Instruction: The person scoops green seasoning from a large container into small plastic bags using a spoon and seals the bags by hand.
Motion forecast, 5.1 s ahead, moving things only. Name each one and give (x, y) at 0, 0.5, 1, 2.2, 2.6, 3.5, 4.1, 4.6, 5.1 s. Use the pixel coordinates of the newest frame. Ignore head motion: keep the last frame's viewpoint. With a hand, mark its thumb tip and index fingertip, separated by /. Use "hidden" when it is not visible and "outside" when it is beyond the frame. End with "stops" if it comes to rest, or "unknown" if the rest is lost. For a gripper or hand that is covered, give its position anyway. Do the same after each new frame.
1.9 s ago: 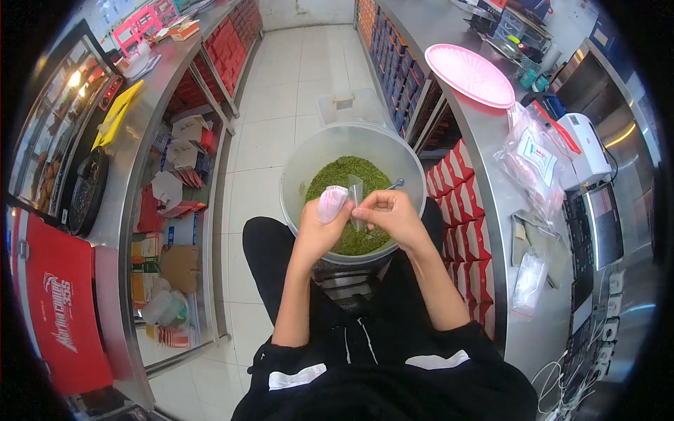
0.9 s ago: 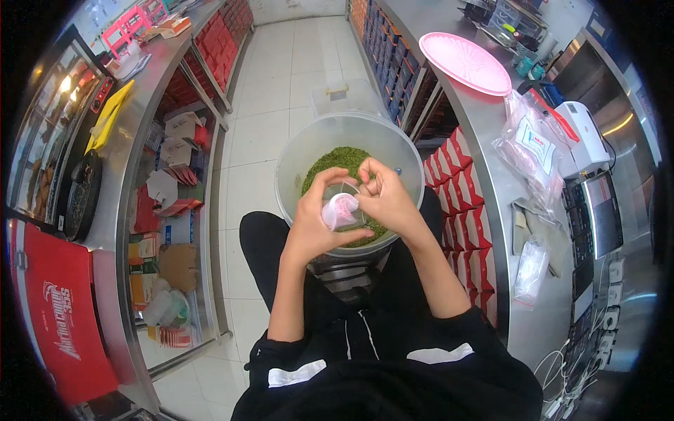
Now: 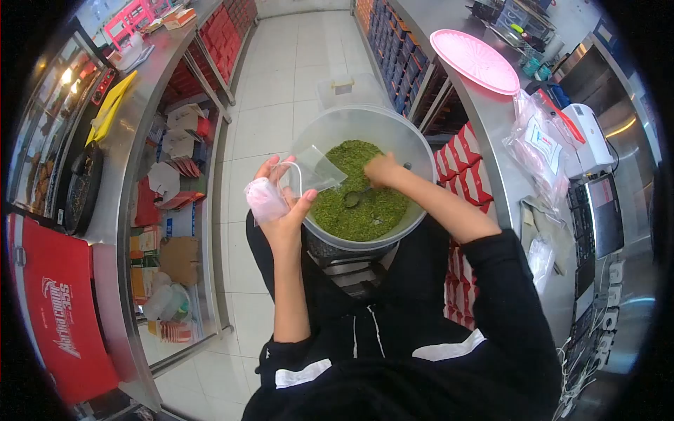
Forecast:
stack of small zip bags: (266, 200) (237, 216) (255, 209) (327, 170) (320, 164) (314, 171) (317, 178) (293, 175) (333, 178)
black spoon: (369, 191) (336, 210) (343, 185) (383, 151) (391, 140) (419, 173) stops
small clear zip bag: (315, 172) (283, 189) (298, 188) (344, 167) (342, 160) (359, 190) (355, 189) (366, 110) hidden
left hand: (317, 190)/(274, 158) (272, 200)/(235, 176) (297, 196)/(257, 165) (357, 179)/(331, 156) (360, 169)/(330, 147) (342, 168)/(340, 169) (347, 172)/(333, 162) (319, 168)/(311, 155) (331, 168)/(346, 156)
right hand: (374, 185)/(376, 176) (344, 219)/(343, 216) (347, 190)/(346, 191) (404, 174)/(390, 155) (412, 170)/(400, 146) (371, 172)/(374, 173) (365, 183)/(375, 184) (364, 105)/(372, 100) (352, 170)/(354, 170)

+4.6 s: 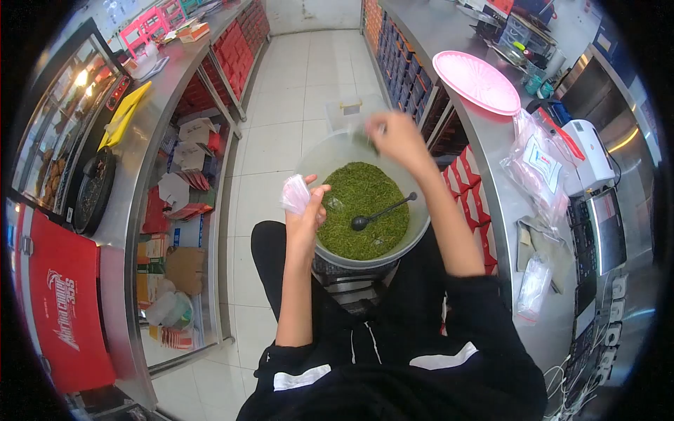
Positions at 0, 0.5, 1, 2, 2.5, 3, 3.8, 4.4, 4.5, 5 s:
stack of small zip bags: (296, 195) (333, 199) (333, 199) (330, 206) (341, 214) (276, 217) (259, 227) (302, 198) (311, 193) (336, 182)
black spoon: (381, 212) (381, 212) (381, 212) (381, 212) (377, 214) (375, 216) (363, 235) (385, 188) (388, 189) (379, 176)
small clear zip bag: hidden hidden (357, 189) (346, 199) (354, 209) (305, 206) (279, 210) (321, 188) (330, 187) (353, 187)
left hand: (320, 189)/(314, 177) (331, 190)/(346, 179) (350, 203)/(347, 188) (349, 206)/(350, 210) (370, 224)/(359, 188) (324, 223)/(294, 182) (302, 227)/(267, 188) (340, 201)/(311, 171) (348, 197)/(319, 169) (368, 191)/(345, 169)
right hand: (364, 130)/(372, 125) (351, 192)/(354, 192) (373, 196)/(371, 193) (357, 209)/(358, 218) (367, 205)/(379, 194) (375, 205)/(374, 204) (370, 234)/(368, 231) (398, 198)/(388, 195) (399, 197)/(390, 192) (401, 206)/(391, 182)

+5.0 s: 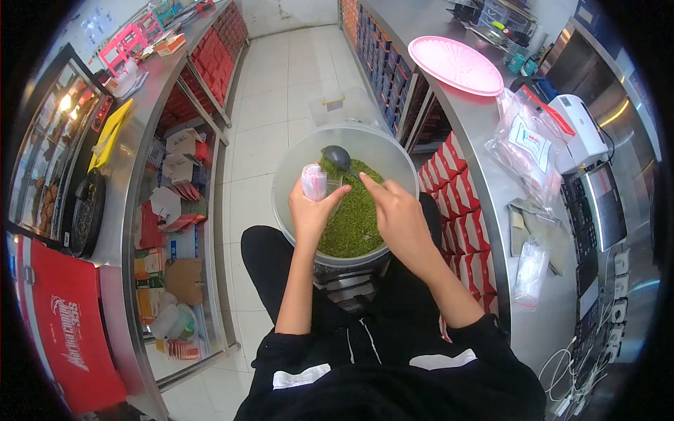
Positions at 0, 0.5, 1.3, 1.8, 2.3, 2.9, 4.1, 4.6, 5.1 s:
stack of small zip bags: (314, 182) (305, 186) (295, 193) (297, 200) (248, 210) (283, 206) (308, 201) (333, 213) (331, 211)
black spoon: (353, 173) (354, 197) (345, 196) stops
small clear zip bag: (332, 185) (325, 181) (334, 207) (334, 205) (331, 201) hidden hidden hidden hidden
small clear zip bag: hidden hidden hidden hidden hidden hidden (359, 178) (350, 195) (342, 210)
left hand: (347, 188)/(322, 167) (339, 189)/(312, 167) (318, 185)/(319, 185) (322, 189)/(322, 189) (268, 195)/(267, 180) (282, 195)/(295, 180) (323, 202)/(317, 198) (343, 208)/(337, 215) (334, 212)/(329, 217)
right hand: (379, 201)/(367, 177) (370, 184)/(363, 171) (350, 193)/(352, 196) (339, 199)/(349, 200) (349, 177)/(341, 187) (356, 76)/(364, 63) (361, 195)/(363, 197) (341, 212)/(344, 221) (353, 214)/(362, 214)

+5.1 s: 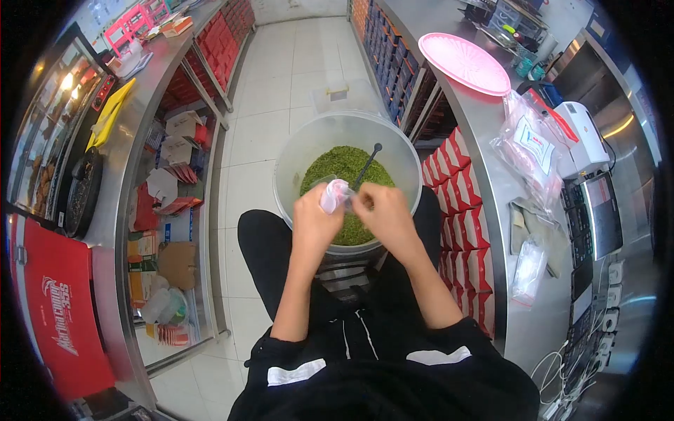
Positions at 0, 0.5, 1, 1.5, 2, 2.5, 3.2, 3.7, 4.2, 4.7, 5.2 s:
stack of small zip bags: (335, 196) (330, 206) (273, 211) (243, 218) (251, 209) (306, 180) (318, 168) (323, 174) (311, 171) (303, 176) (263, 183)
black spoon: (365, 171) (365, 171) (352, 187) (343, 218) (350, 190) (372, 161) (358, 162) (361, 194) stops
small clear zip bag: (345, 196) (339, 197) (292, 203) (260, 203) (269, 196) (326, 172) (339, 175) (340, 163) (343, 169) (343, 186) (308, 182)
left hand: (338, 197)/(332, 202) (358, 218)/(339, 174) (313, 222)/(288, 181) (283, 214)/(249, 186) (295, 203)/(250, 176) (342, 184)/(315, 157) (352, 176)/(327, 149) (350, 177)/(325, 149) (329, 170)/(327, 164) (329, 168)/(329, 170) (285, 168)/(288, 170)
right hand: (357, 200)/(366, 200) (346, 196)/(359, 182) (363, 176)/(362, 175) (358, 222)/(359, 219) (370, 190)/(357, 193) (386, 174)/(373, 167) (390, 197)/(373, 164) (345, 177)/(345, 170) (360, 168)/(358, 165) (355, 187)/(363, 190) (356, 200)/(362, 197)

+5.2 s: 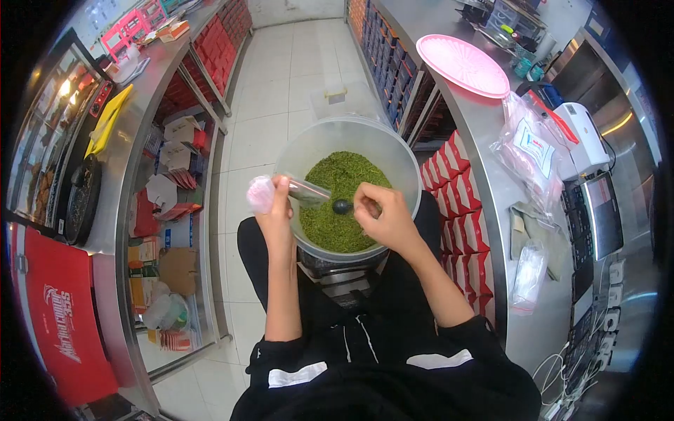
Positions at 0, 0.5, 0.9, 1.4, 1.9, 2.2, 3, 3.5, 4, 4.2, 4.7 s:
stack of small zip bags: (261, 194) (302, 197) (314, 194) (307, 191) (327, 200) (309, 202) (300, 206) (236, 226) (241, 222) (249, 213) (285, 191)
black spoon: (352, 205) (352, 205) (352, 205) (352, 205) (352, 205) (352, 205) (352, 205) (356, 203) (339, 231) (342, 226) (364, 181)
small clear zip bag: hidden hidden hidden (342, 172) (340, 200) (333, 200) (320, 197) (261, 204) (262, 202) (271, 195) (305, 182)
left hand: (283, 178)/(286, 180) (302, 184)/(313, 167) (311, 184)/(327, 171) (319, 198)/(319, 188) (340, 198)/(337, 204) (329, 193)/(335, 210) (339, 218)/(315, 178) (280, 219)/(247, 186) (285, 215)/(247, 182) (292, 206)/(253, 176) (323, 191)/(293, 165)
right hand: (354, 209)/(360, 207) (331, 132)/(343, 115) (331, 186)/(329, 182) (364, 180)/(363, 178) (338, 207)/(343, 213) (343, 204)/(343, 213) (334, 183)/(341, 176) (357, 208)/(355, 206) (353, 234)/(348, 232) (358, 225)/(350, 223) (375, 185)/(366, 182)

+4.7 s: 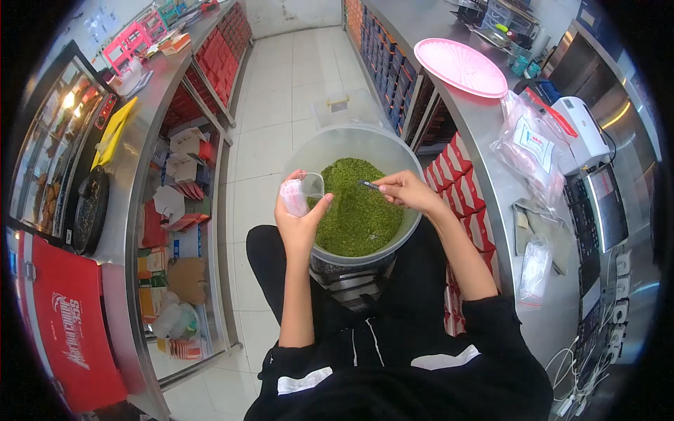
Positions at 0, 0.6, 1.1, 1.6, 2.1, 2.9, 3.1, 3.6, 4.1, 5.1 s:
stack of small zip bags: (294, 197) (324, 183) (332, 191) (311, 191) (334, 198) (300, 202) (319, 199) (315, 195) (323, 197) (340, 213)
black spoon: (370, 185) (361, 175) (361, 169) stops
small clear zip bag: (313, 187) (343, 186) (345, 182) (345, 212) (352, 221) hidden hidden hidden hidden hidden
left hand: (330, 196)/(301, 172) (355, 190)/(329, 171) (355, 196)/(323, 168) (333, 187)/(332, 188) (345, 196)/(343, 194) (299, 191)/(315, 181) (316, 189)/(331, 182) (328, 191)/(324, 185) (335, 192)/(340, 185) (344, 209)/(341, 206)
right hand: (380, 189)/(371, 187) (386, 202)/(373, 178) (352, 189)/(351, 183) (361, 190)/(361, 191) (353, 200)/(358, 199) (341, 131)/(350, 119) (331, 198)/(333, 192) (351, 192)/(347, 188) (344, 197)/(341, 201) (347, 210)/(352, 218)

